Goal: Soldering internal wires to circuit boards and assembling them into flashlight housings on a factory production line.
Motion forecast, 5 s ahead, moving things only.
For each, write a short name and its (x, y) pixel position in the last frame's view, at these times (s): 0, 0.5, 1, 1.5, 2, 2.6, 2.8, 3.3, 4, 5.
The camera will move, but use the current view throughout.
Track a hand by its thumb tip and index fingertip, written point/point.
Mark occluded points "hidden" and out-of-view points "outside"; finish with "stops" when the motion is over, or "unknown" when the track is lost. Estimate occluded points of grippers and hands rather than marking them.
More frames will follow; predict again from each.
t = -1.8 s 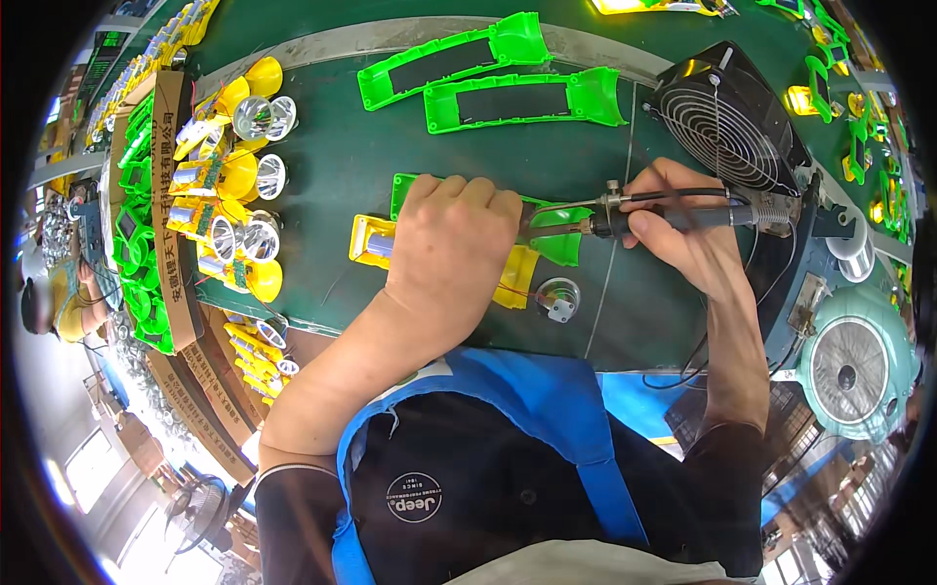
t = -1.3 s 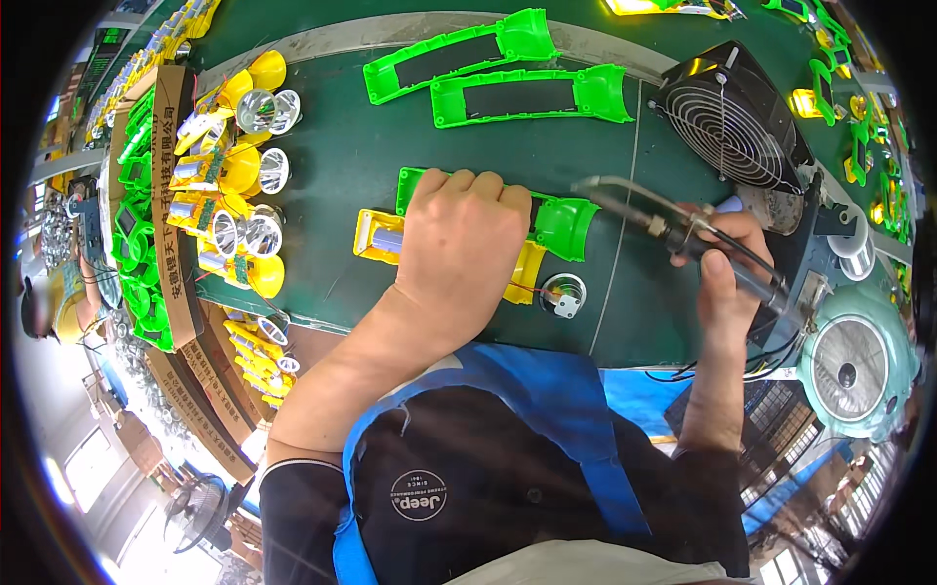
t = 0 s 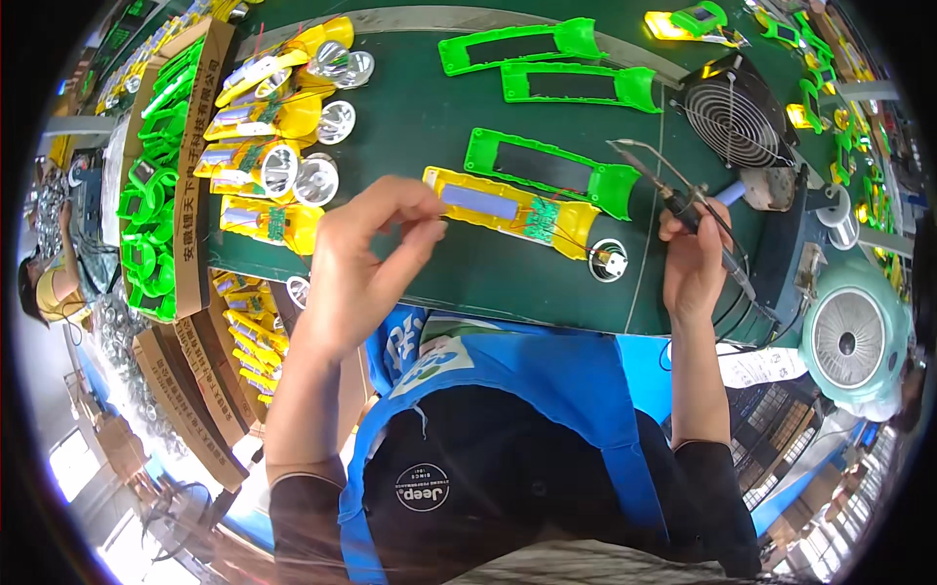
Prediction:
soldering iron: (691, 219) (668, 225) (658, 233) (661, 239) (710, 194) (666, 146) (666, 168) (645, 177) (630, 139) (685, 250)
green flashlight housing half: (550, 171) (550, 171) (550, 171) (550, 171) (550, 171) (478, 163) outside outside stops
yellow flashlight housing with circuit board: (509, 212) (509, 212) (509, 212) (509, 212) (509, 212) (485, 212) outside outside stops
yellow flashlight housing with circuit board: hidden hidden hidden hidden hidden outside outside outside outside (564, 192)
left hand: (435, 234)/(433, 223) (514, 231)/(517, 226) (514, 230)/(516, 227) (512, 228)/(516, 227) (517, 190)/(521, 164) (437, 228)/(422, 176) outside outside (400, 27)/outside (556, 186)/(556, 174)
right hand: (710, 224)/(694, 206) (675, 213)/(661, 207) (648, 223)/(641, 220) (656, 230)/(649, 218) (715, 204)/(710, 179) (638, 133)/(655, 108) (646, 182)/(668, 159) (631, 210)/(656, 184) (619, 150)/(626, 124) (685, 247)/(684, 235)

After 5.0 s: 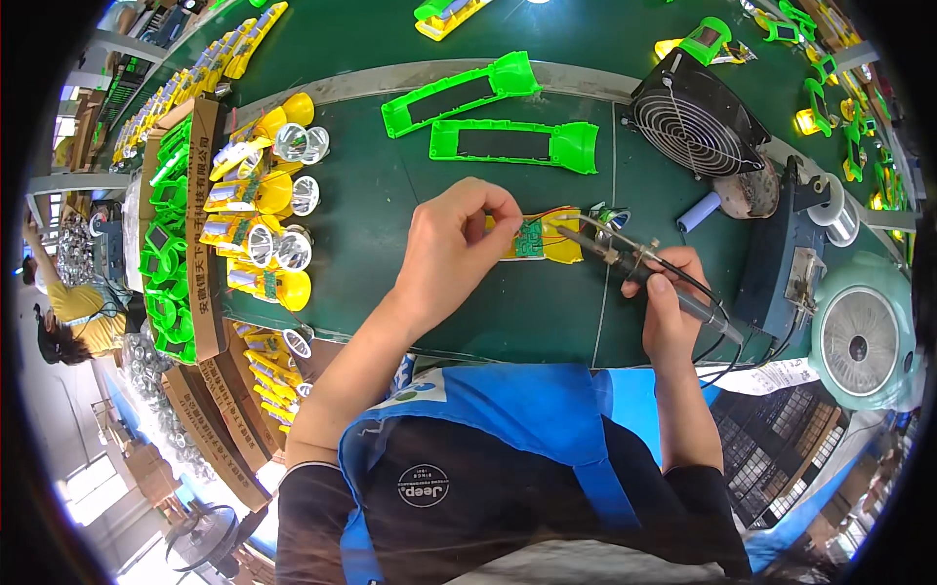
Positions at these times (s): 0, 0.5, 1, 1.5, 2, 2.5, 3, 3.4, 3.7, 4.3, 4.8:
soldering iron: (651, 278) (638, 290) (635, 288) (653, 267) (658, 205) (598, 183) (632, 225) (622, 225) (623, 229) (655, 238) (664, 250)
green flashlight housing half: (512, 145) (512, 145) (512, 145) (512, 145) (512, 145) (535, 171) (546, 206) (544, 209) (544, 210) (553, 209) (550, 205)
yellow flashlight housing with circuit board: (512, 237) (497, 238) (497, 238) (497, 238) (456, 248) stops
left hand: (506, 231)/(505, 220) (506, 249)/(505, 237) (507, 249)/(506, 238) (505, 245)/(504, 236) (477, 250)/(478, 231) (477, 208)/(481, 201) (495, 183)/(493, 181) (493, 179)/(493, 179) (487, 184)/(493, 181) (485, 181)/(489, 179) (480, 185)/(485, 180)
right hand: (650, 276)/(651, 261) (627, 285)/(635, 274) (625, 296)/(637, 278) (644, 287)/(660, 255) (648, 230)/(668, 188) (572, 189)/(583, 158) (617, 214)/(619, 209) (606, 213)/(609, 210) (606, 221)/(612, 215) (649, 235)/(653, 221) (665, 252)/(667, 235)

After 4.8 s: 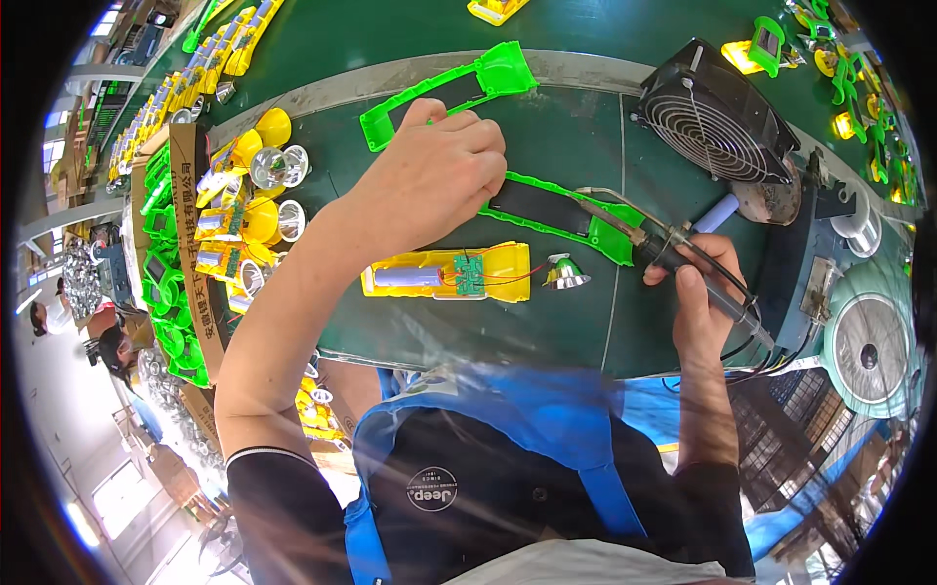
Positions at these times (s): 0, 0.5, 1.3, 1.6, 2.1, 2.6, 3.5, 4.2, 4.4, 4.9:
soldering iron: (676, 263) (675, 236) (687, 244) (668, 248) (669, 257) (623, 269) (669, 274) (626, 282) (624, 284) (636, 276)
green flashlight housing half: (553, 211) (551, 209) (515, 229) (513, 230) (512, 231) (510, 228) (523, 211) stops
left hand: (476, 193)/(480, 190) (492, 246)/(493, 241) (517, 249)/(524, 242) (516, 244)/(517, 242) (518, 242)/(518, 243) (523, 240)/(517, 242) (440, 269)/(448, 261) (467, 282)/(469, 282) (472, 280)/(472, 279) (471, 275)/(470, 279)
right hand: (677, 267)/(680, 244) (685, 245)/(685, 217) (702, 239)/(681, 222) (650, 239)/(649, 231) (652, 253)/(656, 238) (611, 283)/(624, 248) (688, 292)/(682, 259) (613, 274)/(613, 259) (610, 279)/(615, 263) (648, 279)/(644, 257)

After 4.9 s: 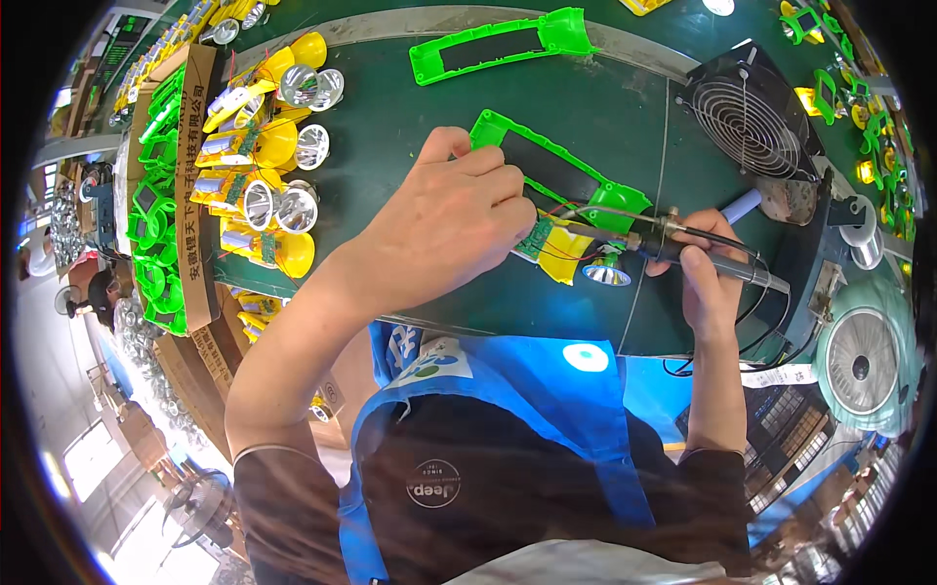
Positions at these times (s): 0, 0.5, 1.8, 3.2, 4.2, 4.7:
soldering iron: (668, 249) (723, 227) (633, 182) (793, 372) (653, 283) (648, 286)
green flashlight housing half: (558, 171) (558, 171) outside outside stops
yellow flashlight housing with circuit board: (521, 234) (521, 234) outside outside stops
green flashlight housing half: (498, 47) (498, 47) (589, 160) (572, 115) stops
yellow flashlight housing with circuit board: hidden hidden outside (525, 208) (515, 207) (515, 207)
left hand: (503, 226)/(507, 228) (515, 195)/(510, 182) outside (517, 231)/(536, 220) (521, 217)/(527, 206) (519, 219)/(526, 208)
right hand: (682, 251)/(675, 233) (745, 240)/(735, 209) (606, 202)/(629, 172) (774, 378)/(803, 369) (646, 281)/(654, 271) (632, 289)/(652, 278)

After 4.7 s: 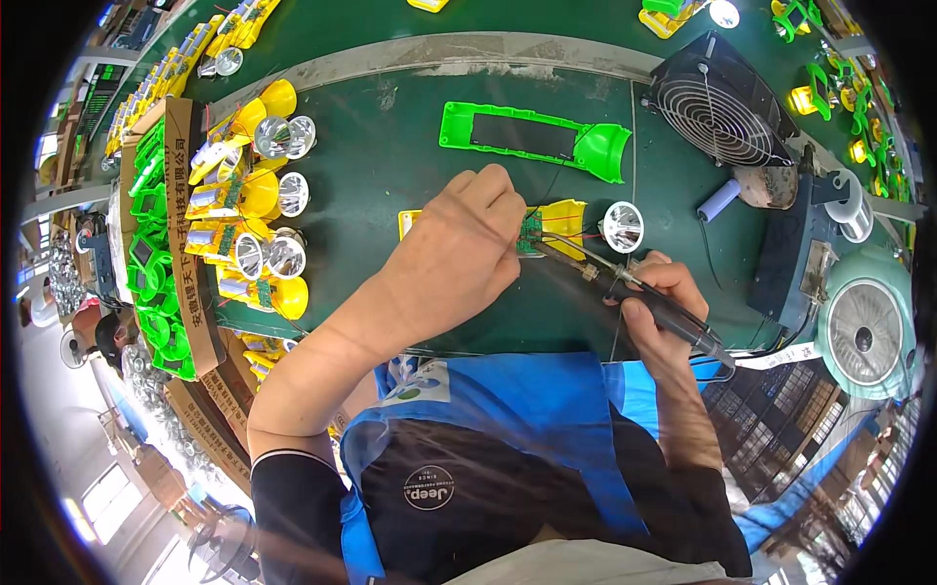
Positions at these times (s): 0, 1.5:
soldering iron: (632, 292) (632, 191)
left hand: (498, 243)/(502, 233) (503, 179)/(502, 170)
right hand: (617, 298)/(636, 285) (603, 189)/(621, 163)

